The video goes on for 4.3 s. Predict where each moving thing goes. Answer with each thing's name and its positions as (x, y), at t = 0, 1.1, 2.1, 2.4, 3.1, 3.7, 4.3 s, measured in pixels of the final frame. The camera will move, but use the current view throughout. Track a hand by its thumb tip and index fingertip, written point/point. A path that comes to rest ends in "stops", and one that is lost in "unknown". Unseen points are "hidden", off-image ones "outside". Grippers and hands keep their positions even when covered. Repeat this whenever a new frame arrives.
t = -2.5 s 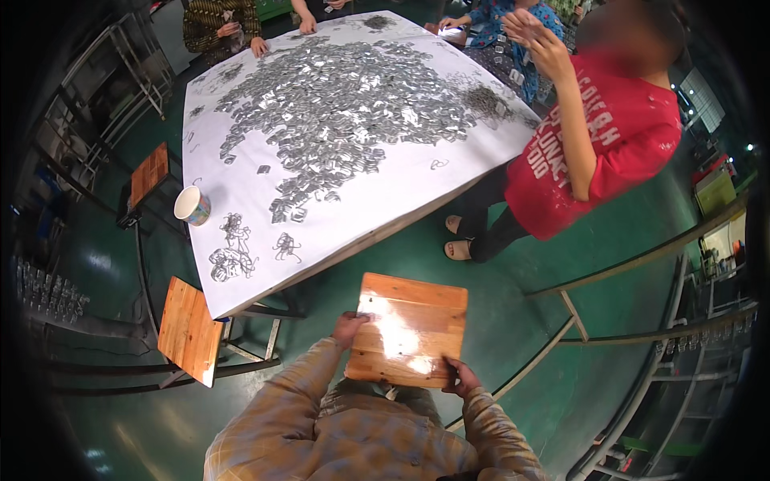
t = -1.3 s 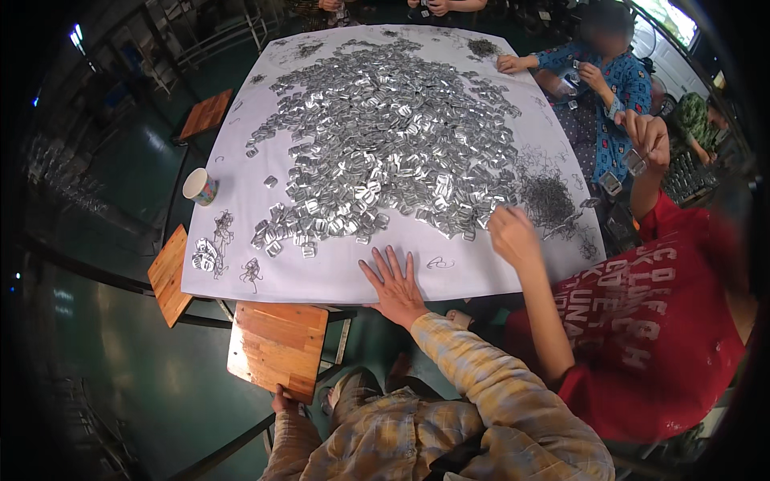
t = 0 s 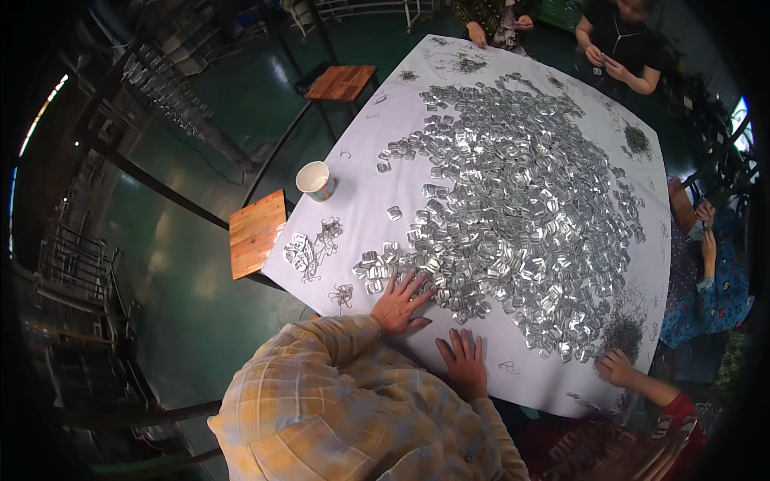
left hand: (425, 321)/(434, 289) (477, 290)/(479, 239) (452, 215)/(454, 186) (424, 255)/(440, 221) (377, 205)/(381, 193) (369, 213)/(374, 207) (382, 286)/(392, 282)
right hand: (445, 363)/(440, 341) (442, 366)/(481, 336) (419, 293)/(475, 276) (410, 303)/(469, 274) (427, 330)/(471, 319) (428, 331)/(471, 320) unknown

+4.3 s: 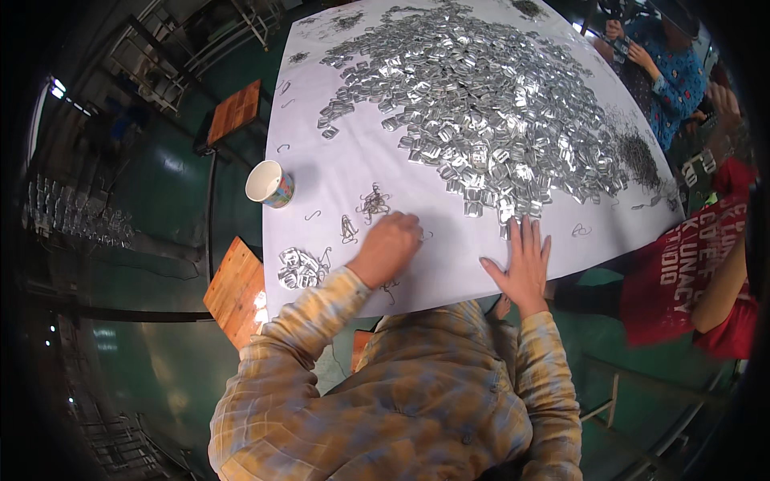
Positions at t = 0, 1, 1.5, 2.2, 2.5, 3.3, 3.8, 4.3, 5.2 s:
chain of metal buckles and hooks: hidden hidden hidden hidden hidden (508, 229) (510, 238) (510, 249) (485, 243)
left hand: (414, 243)/(420, 231) outside (418, 472)/(449, 435) outside outside/(212, 461) (310, 205)/(311, 207) (311, 205)/(310, 206) (489, 252)/(488, 247) (477, 235)/(475, 233)

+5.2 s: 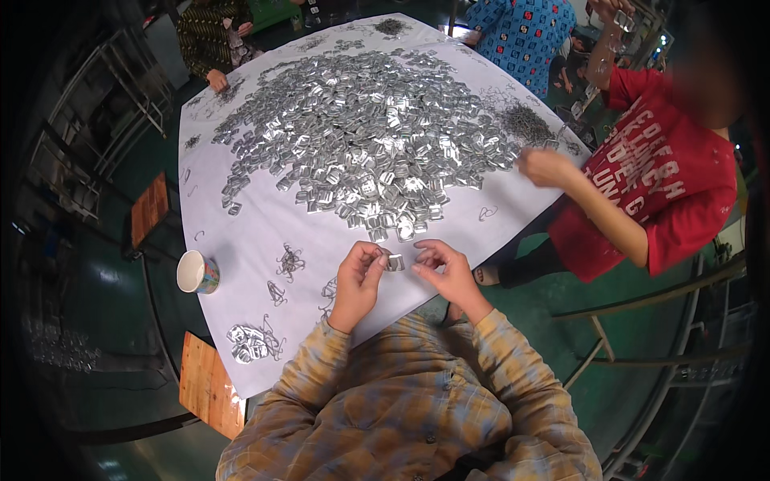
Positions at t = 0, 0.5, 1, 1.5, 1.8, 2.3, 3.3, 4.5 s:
chain of metal buckles and hooks: (395, 262) (388, 277) (436, 265) (442, 274) (446, 270) (454, 273) (531, 285) (547, 278)
left hand: (385, 258)/(382, 257) (382, 269)/(379, 267) (432, 273)/(429, 270) (437, 281)/(435, 279) (442, 274)/(443, 270) (444, 279)/(445, 272) (502, 225)/(502, 220) (415, 321)/(422, 277)
right hand: (414, 269)/(416, 248) (411, 229)/(415, 226) (438, 266)/(439, 258) (448, 268)/(448, 259) (451, 264)/(450, 255) (461, 266)/(460, 258) (532, 288)/(535, 283) (551, 283)/(555, 275)

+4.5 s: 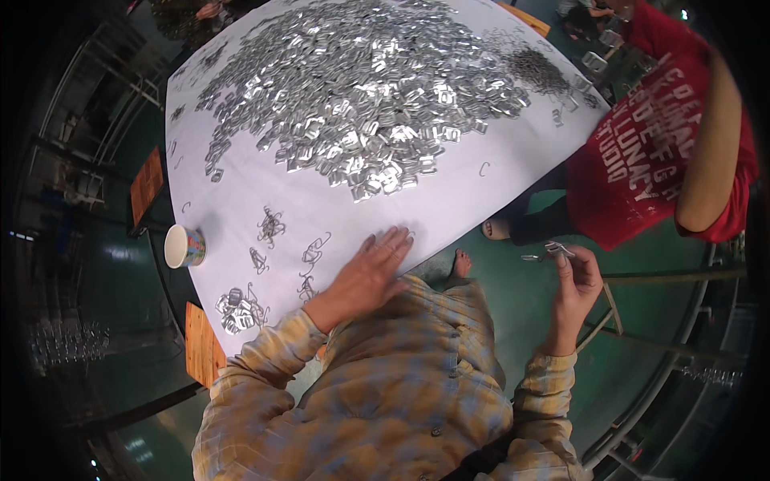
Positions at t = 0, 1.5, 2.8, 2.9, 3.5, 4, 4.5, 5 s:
chain of metal buckles and hooks: (553, 250) (521, 267) (490, 253) (484, 252) (468, 254) (450, 251) (445, 258) (408, 263)
small tangle of wire hooks: (271, 225) (271, 225) (268, 224) (275, 221) (286, 221) (298, 221) stops
left hand: (403, 288)/(411, 240) (453, 192)/(440, 154) (331, 252)/(310, 217) (298, 227)/(268, 208) (315, 212)/(316, 208) (380, 220)/(379, 217) (435, 256)/(436, 250) (398, 257)/(400, 251)
right hand: (558, 256)/(562, 248) (522, 270)/(524, 263) (494, 259)/(496, 250) (488, 257)/(491, 248) (473, 257)/(475, 249) (453, 255)/(453, 248) (447, 265)/(449, 257) (407, 195)/(415, 175)

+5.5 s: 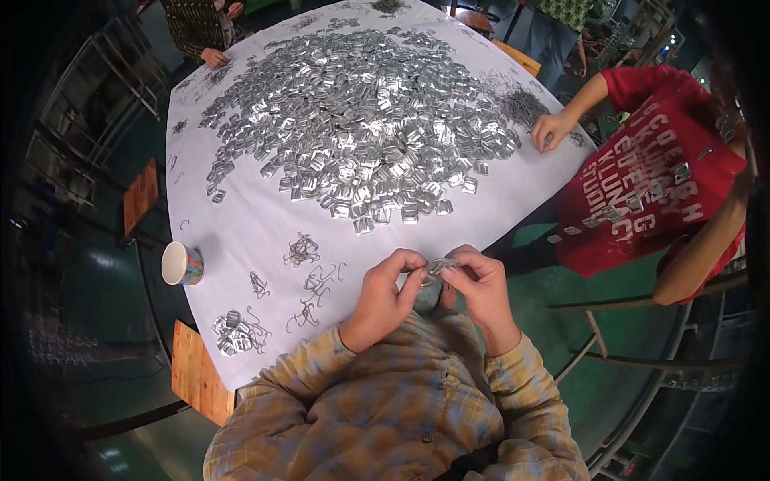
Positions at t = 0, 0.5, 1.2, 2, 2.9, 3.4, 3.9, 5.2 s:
chain of metal buckles and hooks: (438, 268) (445, 290) (452, 310) (448, 303) (451, 304) (448, 310) (442, 314) (454, 301)
left hand: (420, 272)/(419, 266) (422, 291)/(424, 282) (304, 239)/(305, 233) (333, 243)/(335, 241) (445, 305)/(445, 295) (441, 311)/(445, 304) (438, 312)/(441, 308) (365, 272)/(369, 268)
right hand: (441, 272)/(441, 264) (451, 292)/(452, 283) (458, 315)/(460, 307) (451, 307)/(453, 300) (445, 311)/(448, 306) (450, 312)/(451, 301) (441, 213)/(450, 201) (464, 306)/(458, 294)

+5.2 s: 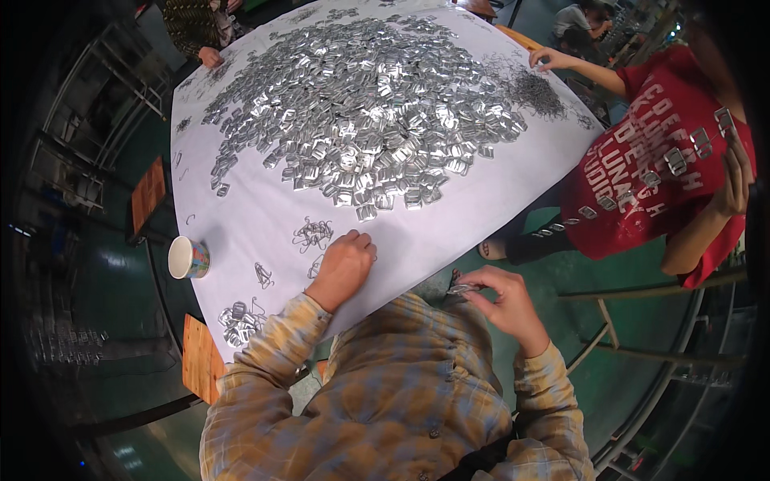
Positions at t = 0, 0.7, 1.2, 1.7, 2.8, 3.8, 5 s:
left hand: (369, 260)/(373, 255) (436, 290)/(439, 283) (439, 287)/(439, 281) (438, 289)/(439, 283) (450, 285)/(451, 277) (425, 225)/(412, 196) (298, 223)/(298, 224)
right hand: (469, 293)/(463, 280) (455, 292)/(455, 263) (453, 295)/(453, 264) (453, 274)/(455, 244) (465, 283)/(460, 269) (470, 293)/(470, 285) (455, 295)/(455, 287)

